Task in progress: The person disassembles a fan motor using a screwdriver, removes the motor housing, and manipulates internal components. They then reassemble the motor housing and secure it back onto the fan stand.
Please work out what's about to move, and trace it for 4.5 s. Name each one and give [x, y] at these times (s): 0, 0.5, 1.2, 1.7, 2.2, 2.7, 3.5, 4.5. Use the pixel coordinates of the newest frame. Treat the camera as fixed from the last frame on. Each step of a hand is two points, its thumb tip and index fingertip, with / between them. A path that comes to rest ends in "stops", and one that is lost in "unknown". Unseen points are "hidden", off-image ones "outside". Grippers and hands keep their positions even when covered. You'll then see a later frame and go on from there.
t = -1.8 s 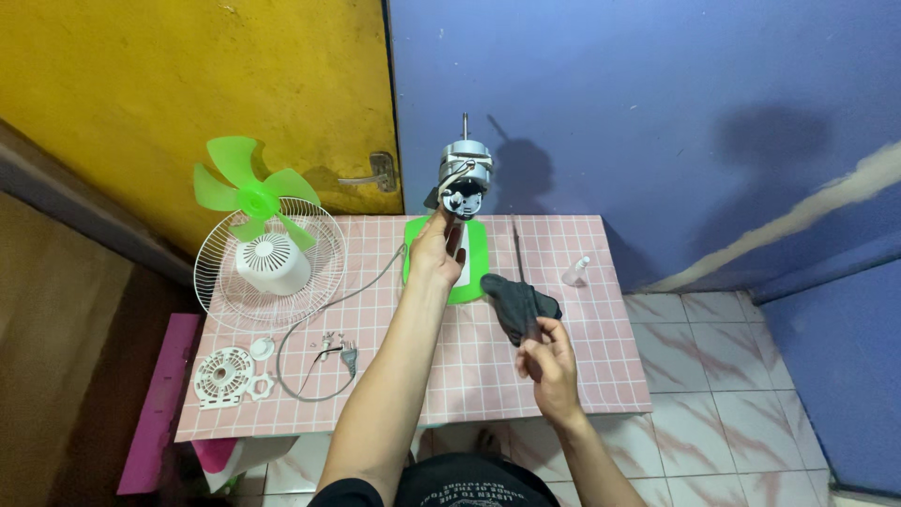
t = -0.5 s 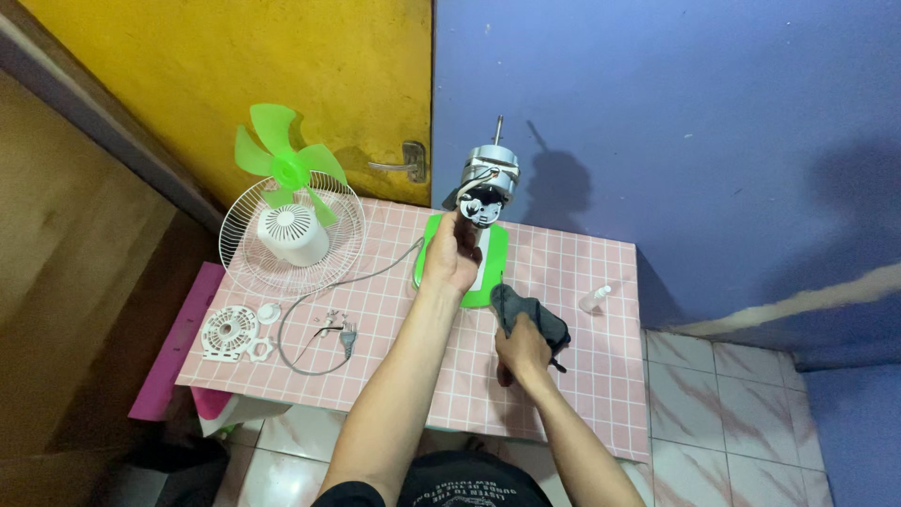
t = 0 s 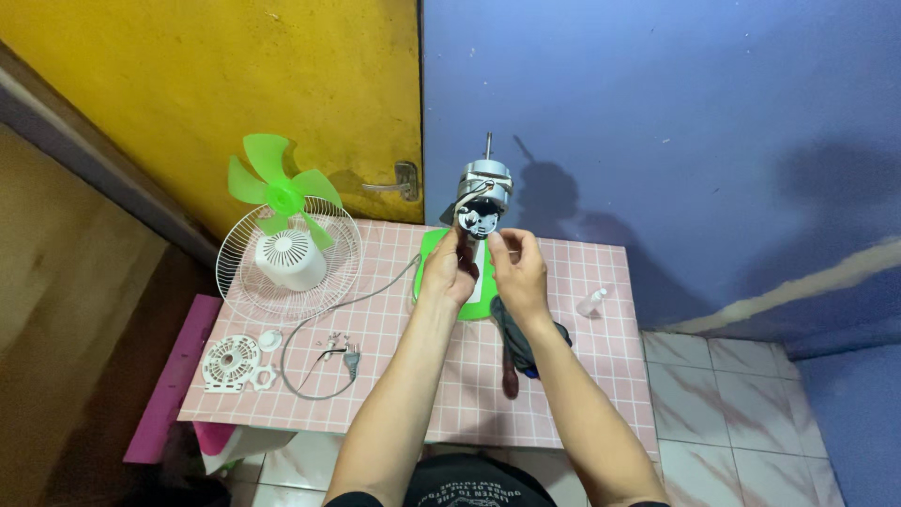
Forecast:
black plastic gearbox housing: [477, 217] [478, 222] [482, 223] [483, 223] [484, 226] [485, 228] [491, 235] [411, 303]
left hand: [459, 220]/[464, 220] [455, 221]/[466, 224] [460, 216]/[478, 226] [458, 227]/[475, 227] [453, 232]/[473, 229] [456, 234]/[466, 241] [454, 238]/[459, 240] [343, 335]/[338, 334]
right hand: [494, 237]/[498, 234] [486, 224]/[483, 235] [492, 228]/[485, 236] [495, 228]/[489, 235] [499, 229]/[491, 236] [499, 230]/[493, 239] [509, 236]/[498, 244] [417, 309]/[416, 300]

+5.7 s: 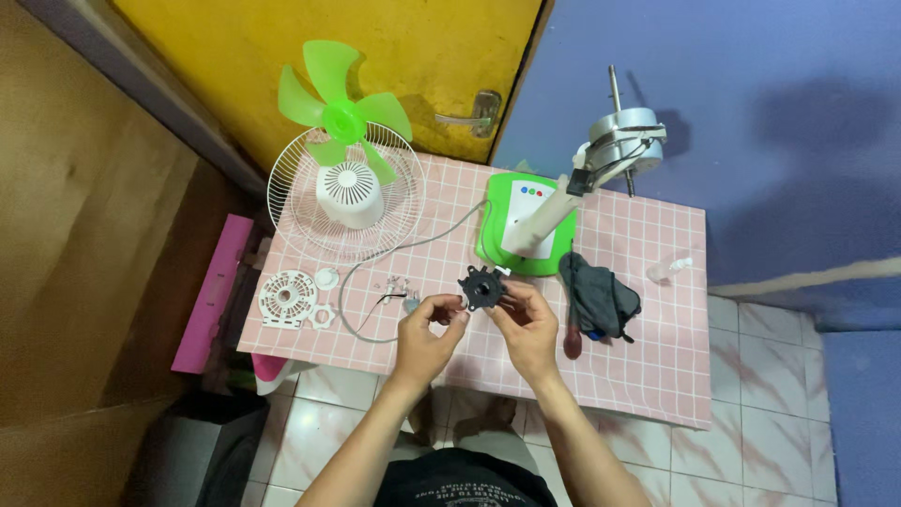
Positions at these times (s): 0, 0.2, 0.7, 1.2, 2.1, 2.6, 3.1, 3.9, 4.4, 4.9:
black plastic gearbox housing: [481, 287] [496, 296] [537, 302] [558, 301] [577, 317] [562, 314] [562, 327] [557, 328] [561, 330] [574, 340]
left hand: [461, 316]/[457, 301] [475, 315]/[468, 303] [509, 304]/[506, 317] [537, 321]/[529, 320] [560, 335]/[546, 319] [572, 346]/[548, 286] [559, 355]/[548, 297] [553, 357]/[551, 299] [560, 358]/[563, 303] [573, 372]/[584, 308]
right hand: [490, 307]/[501, 285] [504, 320]/[520, 302] [540, 326]/[559, 312] [558, 327]/[574, 313] [576, 337]/[597, 322] [580, 348]/[588, 330] [609, 341]/[614, 333] [592, 331]/[583, 326] [603, 347]/[603, 349] [609, 338]/[601, 335]

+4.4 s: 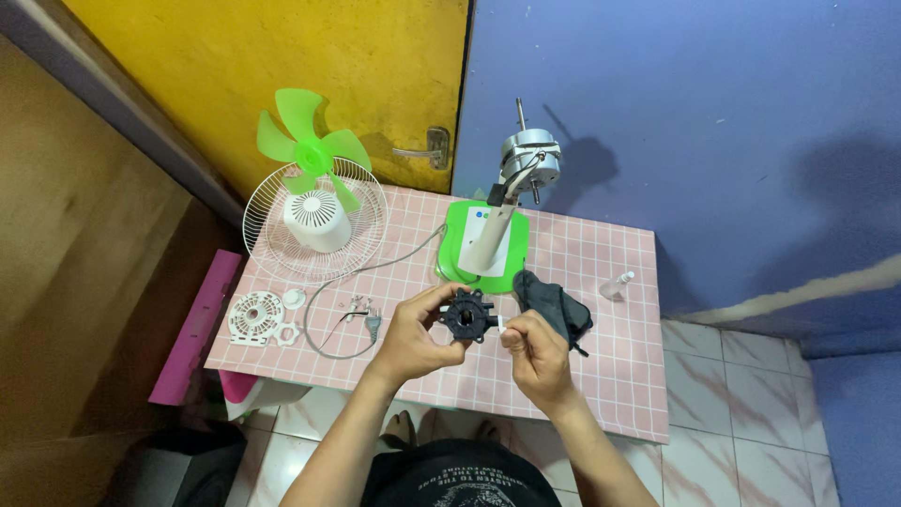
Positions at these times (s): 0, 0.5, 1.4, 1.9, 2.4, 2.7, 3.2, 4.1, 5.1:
black plastic gearbox housing: [467, 315] [476, 322] [495, 330] [530, 323] [554, 321] [543, 315] [490, 326] [399, 295] [410, 296]
left hand: [466, 341]/[469, 291] [469, 349]/[476, 290] [483, 356]/[490, 297] [515, 347]/[515, 295] [525, 343]/[527, 291] [524, 335]/[514, 287] [501, 346]/[478, 305] [414, 308]/[399, 309] [483, 245]/[465, 225]
right hand: [504, 329]/[507, 332] [512, 323]/[508, 321] [532, 336]/[532, 339] [549, 336]/[551, 325] [562, 315]/[557, 339] [559, 322]/[550, 315] [496, 321]/[492, 321] [430, 303]/[425, 310] [511, 347]/[528, 332]

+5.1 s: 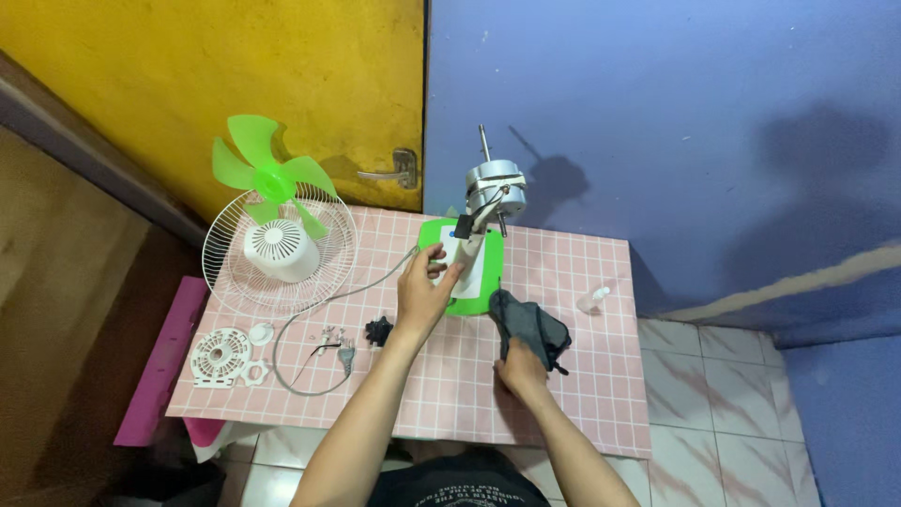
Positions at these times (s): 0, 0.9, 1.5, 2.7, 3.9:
left hand: [460, 267]/[441, 246] [449, 191]/[437, 173] [485, 239]/[465, 230] [472, 228]/[463, 230] [427, 368]/[421, 367]
right hand: [497, 362]/[513, 345] [502, 361]/[516, 344] [499, 362]/[518, 346] [500, 361]/[516, 351] [496, 373]/[502, 360]

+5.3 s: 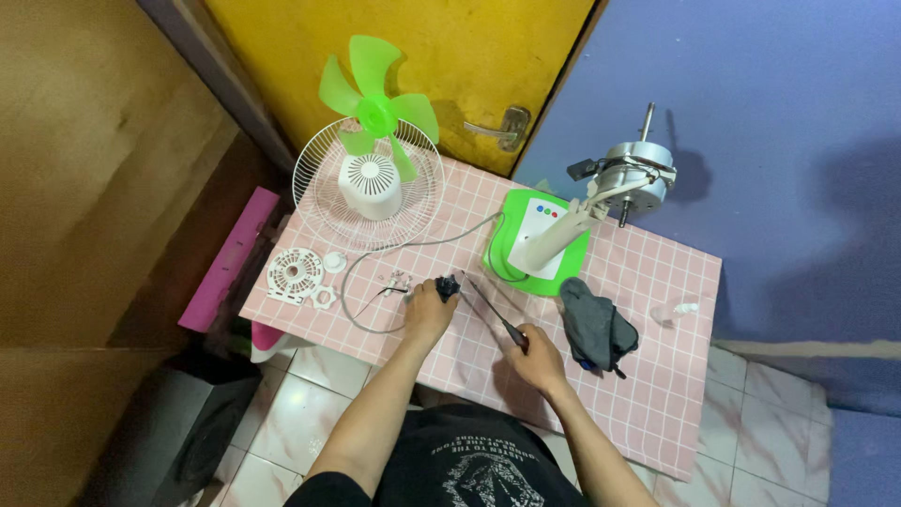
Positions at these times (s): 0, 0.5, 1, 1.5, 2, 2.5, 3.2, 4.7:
red-handled screwdriver: [504, 321] [522, 329] [600, 349] [597, 346] [602, 342] [618, 335] [632, 325] [615, 322]
black plastic gearbox housing: [446, 287] [459, 279] [495, 277] [505, 284] [514, 290] [540, 302] [543, 300] [532, 311]
left hand: [456, 298]/[433, 286] [460, 291]/[442, 264] [476, 290]/[466, 246] [483, 288]/[466, 249] [489, 292]/[473, 252] [508, 309]/[496, 259] [510, 307]/[497, 256] [504, 316]/[490, 268]
right hand: [516, 347]/[518, 333] [545, 355]/[548, 337] [641, 365]/[657, 347] [633, 364]/[654, 353] [638, 361]/[657, 351] [640, 353]/[686, 338] [666, 349]/[713, 334] [671, 343]/[706, 330]

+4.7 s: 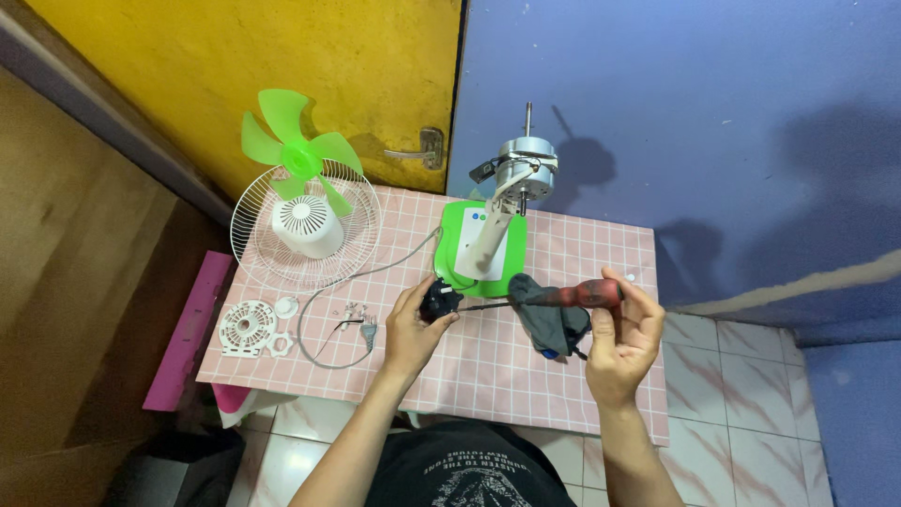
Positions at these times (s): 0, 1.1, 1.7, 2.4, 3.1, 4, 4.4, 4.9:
red-handled screwdriver: [546, 299] [550, 297] [551, 294] [551, 297] [549, 299] [560, 298] [565, 291] [565, 291]
left hand: [456, 316]/[433, 274] [458, 313]/[435, 270] [456, 313]/[434, 270] [457, 316]/[435, 272] [457, 318]/[436, 275] [461, 316]/[439, 272] [467, 320]/[450, 275] [469, 321]/[452, 275]
right hand: [597, 307]/[623, 288] [599, 308]/[628, 288] [602, 305]/[630, 288] [595, 308]/[626, 283] [594, 306]/[625, 286] [597, 303]/[650, 287] [603, 300]/[658, 289] [605, 301]/[661, 290]

